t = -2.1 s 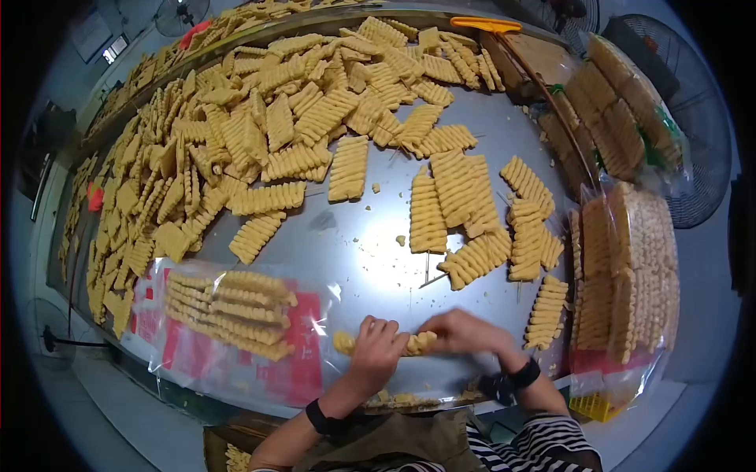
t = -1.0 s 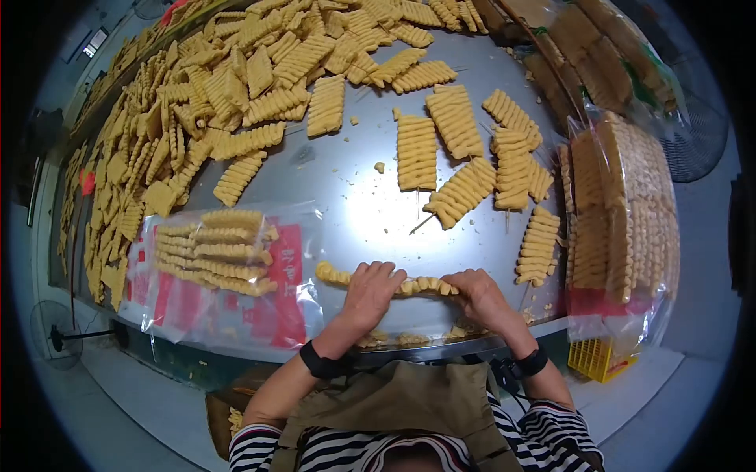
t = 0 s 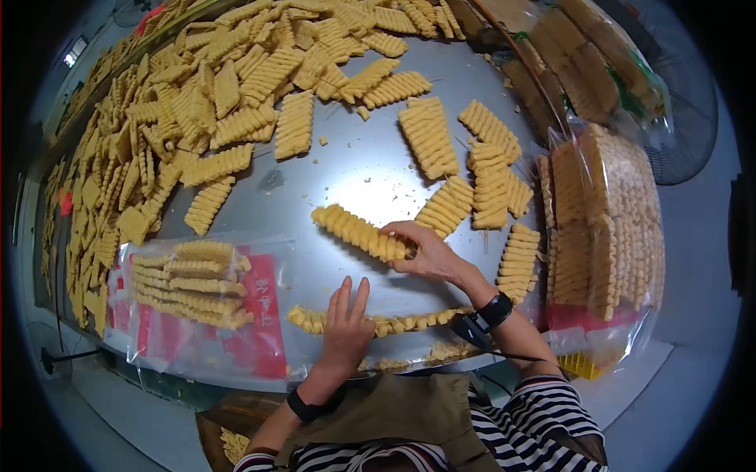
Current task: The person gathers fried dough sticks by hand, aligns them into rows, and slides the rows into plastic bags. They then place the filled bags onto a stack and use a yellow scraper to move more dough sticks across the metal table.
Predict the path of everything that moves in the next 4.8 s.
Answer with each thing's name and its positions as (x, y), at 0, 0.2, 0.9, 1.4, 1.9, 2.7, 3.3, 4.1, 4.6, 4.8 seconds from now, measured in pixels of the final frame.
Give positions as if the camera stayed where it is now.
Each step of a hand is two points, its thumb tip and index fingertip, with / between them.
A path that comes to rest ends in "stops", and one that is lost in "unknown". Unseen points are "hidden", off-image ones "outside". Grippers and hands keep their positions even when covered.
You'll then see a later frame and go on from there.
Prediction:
ridged fried dough stick: (333, 322) (340, 324) (327, 334) (328, 330) (348, 324) (343, 326) (321, 332) stops
ridged fried dough stick: (423, 320) (423, 320) (423, 320) (443, 339) (418, 327) stops
ridged fried dough stick: (360, 232) (341, 296) (330, 315) (322, 313) (345, 301) (354, 309) (325, 315) stops
ridged fried dough stick: (444, 209) (444, 209) (412, 310) (442, 320) (451, 320) (451, 320) (419, 302) (424, 315) stops
ridged fried dough stick: (517, 262) (517, 262) (517, 262) (517, 262) (523, 264) (353, 297) (320, 304) stops
ridged fried dough stick: (489, 185) (489, 185) (489, 185) (489, 185) (489, 185) (467, 188) (433, 284) (424, 299) stops
ridged fried dough stick: (426, 138) (426, 138) (426, 138) (426, 138) (426, 138) (426, 138) (426, 138) (391, 175) (329, 289) (325, 287)
ridged fried dough stick: (516, 194) (516, 194) (516, 194) (516, 194) (516, 194) (516, 194) (516, 194) (516, 194) (481, 179) (424, 243)
left hand: (370, 324)/(366, 322) (375, 324)/(369, 323) (373, 333)/(370, 328) (369, 329)/(371, 322) (385, 323)/(389, 318) (388, 329)/(386, 320) (360, 318)/(360, 310) (367, 314)/(367, 312) (365, 318)/(371, 308) (365, 315)/(372, 302)
right hand: (392, 265)/(383, 233) (396, 313)/(374, 290) (394, 333)/(398, 311) (406, 335)/(390, 306) (508, 299)/(533, 279) (483, 213)/(460, 190) (393, 291)/(403, 278) (404, 223)/(410, 217) (480, 201)/(492, 167) (432, 254)/(430, 237)

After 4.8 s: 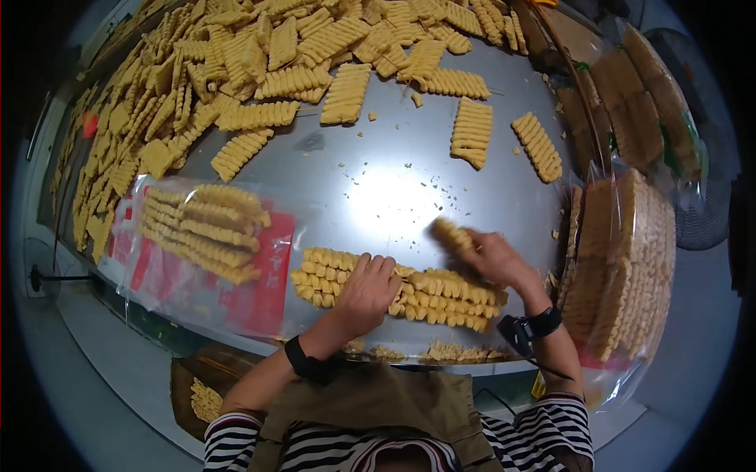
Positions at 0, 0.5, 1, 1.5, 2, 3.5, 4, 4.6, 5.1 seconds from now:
ridged fried dough stick: (331, 301) (325, 298) (322, 303) (322, 303) (318, 306) (313, 312) (326, 306) (334, 279) (324, 297)
ridged fried dough stick: (439, 316) (439, 316) (439, 316) (439, 316) (439, 316) (417, 331) (429, 335) (434, 309) (422, 327)
ridged fried dough stick: (334, 287) (326, 284) (323, 290) (327, 291) (320, 293) (315, 300) (329, 292) (337, 267) (324, 285)
ridged fried dough stick: (446, 304) (446, 304) (446, 304) (446, 304) (446, 304) (424, 318) (436, 323) (440, 297) (428, 312)
ridged fried dough stick: (338, 274) (332, 273) (330, 278) (336, 278) (327, 280) (320, 287) (334, 280) (341, 254) (328, 271)
ridged fried dough stick: (449, 288) (449, 288) (449, 288) (449, 288) (449, 288) (429, 306) (440, 313) (444, 287) (431, 304)
ridged fried dough stick: (345, 261) (340, 259) (343, 266) (345, 265) (334, 269) (327, 275) (342, 268) (348, 243) (335, 256)
ridged fried dough stick: (471, 132) (471, 132) (472, 130) (510, 168) (514, 200) (444, 281) (447, 294) (454, 269) (444, 286)
ridged fried dough stick: (455, 240) (446, 278) (447, 280) (447, 280) (447, 280) (438, 295) (448, 302) (453, 277) hidden
ridged fried dough stick: (455, 83) (455, 83) (455, 83) (411, 180) (359, 258) (342, 265) (354, 260) (359, 236) (341, 246)
left hand: (378, 298)/(389, 286) (370, 287)/(382, 272) (372, 300)/(383, 288) (374, 302)/(388, 280) (366, 301)/(379, 281) (363, 307)/(373, 290) (375, 309)/(394, 278) (370, 274)/(392, 243) (290, 314)/(276, 299)
right hand: (458, 253)/(458, 236) (422, 276)/(433, 277) (497, 137)/(483, 117) (437, 202)/(439, 185) (520, 229)/(505, 198) (396, 275)/(399, 267) (409, 333)/(402, 268) (418, 290)/(400, 238) (414, 305)/(383, 253)

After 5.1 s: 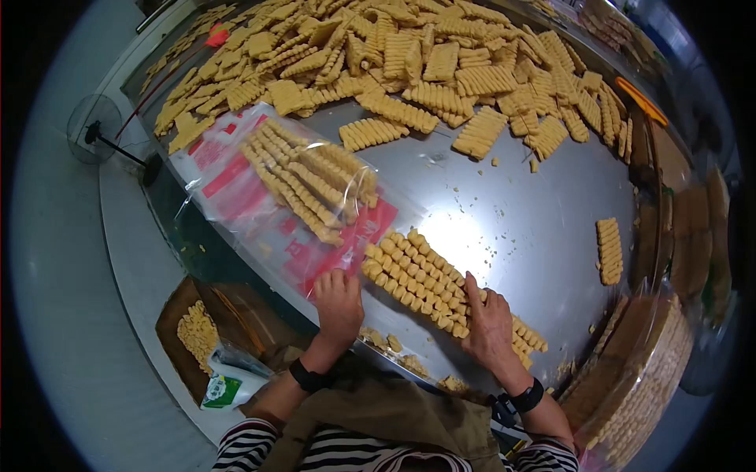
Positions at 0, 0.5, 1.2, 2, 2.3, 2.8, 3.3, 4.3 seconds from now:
clear red-printed plastic bag: (310, 201) (293, 195) (293, 203) (313, 197) (312, 175) (331, 210) (348, 225) (353, 278)
ridged fried dough stick: (399, 290) (331, 273) hidden hidden hidden hidden hidden hidden
ridged fried dough stick: (405, 280) (338, 262) hidden hidden hidden hidden hidden hidden
ridged fried dough stick: (413, 270) (347, 251) hidden hidden hidden hidden hidden hidden
ridged fried dough stick: (423, 261) (358, 241) hidden hidden hidden hidden hidden hidden
ridged fried dough stick: (435, 255) (370, 233) hidden hidden hidden hidden hidden hidden
left hand: (359, 290)/(356, 271) (348, 285)/(343, 281) (367, 323)/(356, 315) (401, 351)/(390, 338) (376, 309)/(365, 300) (402, 331)/(392, 320) (421, 346)/(414, 336) (366, 371)/(371, 354)
right hand: (468, 332)/(471, 275) (402, 325)/(406, 249) (316, 239)/(333, 223) (293, 233)/(315, 182) (285, 219)/(293, 170) (354, 255)/(369, 214) (409, 287)/(427, 271) (428, 276)/(390, 282)

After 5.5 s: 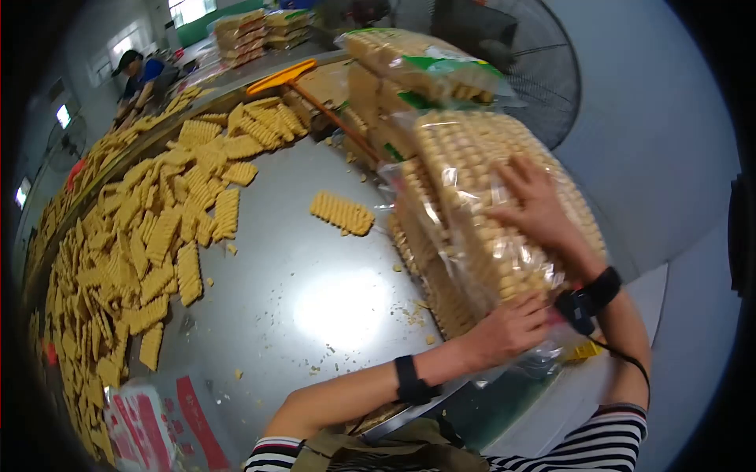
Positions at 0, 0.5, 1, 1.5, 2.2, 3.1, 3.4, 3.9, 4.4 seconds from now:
clear red-printed plastic bag: (508, 212) (512, 207) (516, 198) stops
clear red-printed plastic bag: (175, 425) (175, 425) (141, 434) (166, 422) (160, 421) (149, 410) (159, 417) (161, 426) (168, 427)
ridged fried dough stick: hidden hidden hidden hidden hidden hidden (216, 323) (250, 354) (272, 336)
left hand: (538, 338)/(544, 326) (472, 347)/(471, 305) (152, 426)/(142, 410) (118, 395)/(108, 385) (145, 376)/(130, 356) (178, 373)/(165, 345) (201, 391)/(191, 361) (214, 419)/(202, 394) (238, 422)/(227, 401)
right hand: (492, 216)/(500, 165) (513, 216)/(513, 167) (239, 233)/(243, 200) (100, 278)/(98, 259) (171, 280)/(160, 276) (144, 239)/(147, 209) (163, 271)/(153, 245) (238, 338)/(233, 312) (277, 355)/(255, 333)

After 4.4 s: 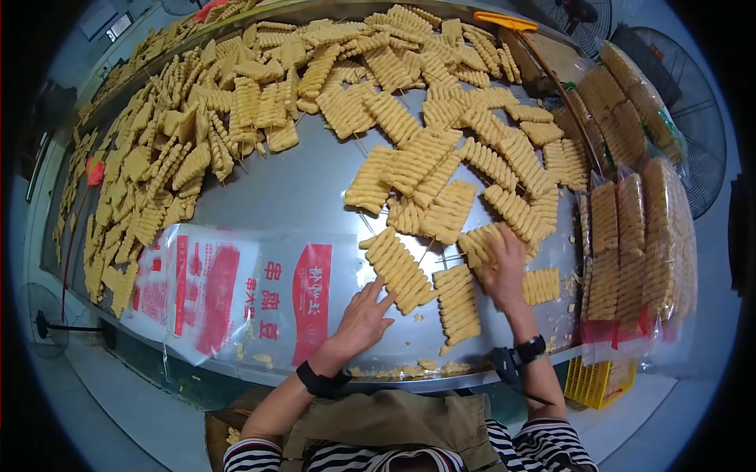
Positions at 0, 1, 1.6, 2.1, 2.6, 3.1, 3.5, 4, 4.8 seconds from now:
ridged fried dough stick: (490, 244) (395, 269) (398, 271) (434, 284) (726, 244) hidden hidden hidden hidden
ridged fried dough stick: (448, 211) (448, 211) (455, 239) stops
ridged fried dough stick: hidden hidden hidden (499, 245) (499, 245) (499, 245) (499, 245) (470, 295) (415, 302)
ridged fried dough stick: (514, 212) (514, 212) (514, 212) (514, 212) (514, 212) (514, 212) (505, 207) (497, 233) (497, 233)
left hand: (391, 322)/(394, 293) (378, 272)/(376, 264) (381, 263)/(382, 254) (435, 331)/(457, 327) (448, 316)/(458, 307) (451, 292)/(455, 283) (474, 309)/(475, 298) (466, 280)/(455, 267) (417, 312)/(413, 302)
right hand: (488, 264)/(488, 234) (410, 156)/(442, 123) (456, 231)/(452, 223) (462, 321)/(454, 295) (723, 271)/(733, 259) (717, 199)/(721, 193) (504, 227)/(519, 193) (488, 314)/(489, 271) (492, 301)/(467, 301)

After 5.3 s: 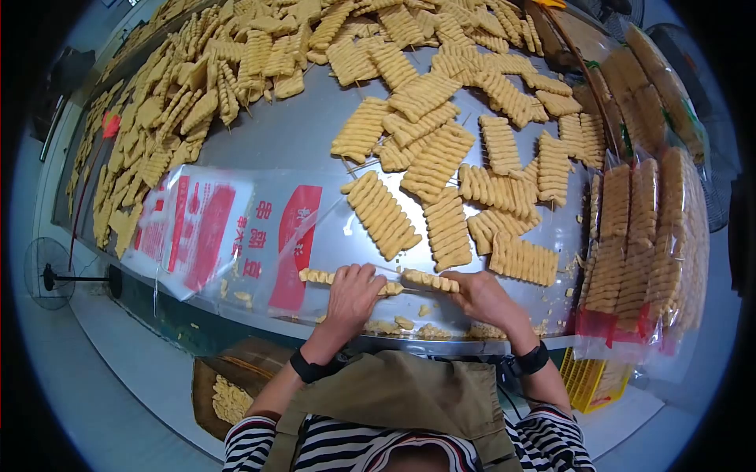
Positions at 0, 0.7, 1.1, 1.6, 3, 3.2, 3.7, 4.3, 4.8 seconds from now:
ridged fried dough stick: (382, 215) (382, 215) (382, 215) (382, 215) (437, 287) (438, 293) (421, 289) stops
ridged fried dough stick: (448, 229) (448, 229) (448, 229) (448, 229) (448, 229) (448, 229) (448, 229) (442, 226) (430, 276)
ridged fried dough stick: (438, 160) (438, 160) (428, 163) (345, 273) (334, 267) (335, 268) (344, 269) (341, 275) (328, 279)
ridged fried dough stick: (348, 281) (336, 278) (337, 283) (344, 292) (331, 280) (331, 281) (342, 282) (340, 288) (328, 292)
ridged fried dough stick: (432, 281) (419, 298) (436, 303) (436, 303) (439, 304) (438, 309) (426, 307) stops
ridged fried dough stick: (500, 145) (500, 145) (500, 145) (500, 145) (500, 145) (500, 145) (487, 134) (338, 262) (327, 266)
left hand: (381, 295)/(380, 281) (365, 294)/(368, 288) (364, 294)/(366, 287) (372, 306)/(371, 297) (365, 296)/(365, 285) (367, 292)/(372, 276) (371, 290)/(378, 278) (374, 292)/(372, 286) (367, 300)/(367, 290)
right hand: (454, 296)/(445, 275) (440, 307)/(435, 290) (464, 155)/(448, 125) (396, 297)/(401, 281) (404, 302)/(414, 272) (401, 308)/(411, 281) (491, 151)/(515, 149) (416, 236)/(428, 206) (408, 281)/(417, 269)

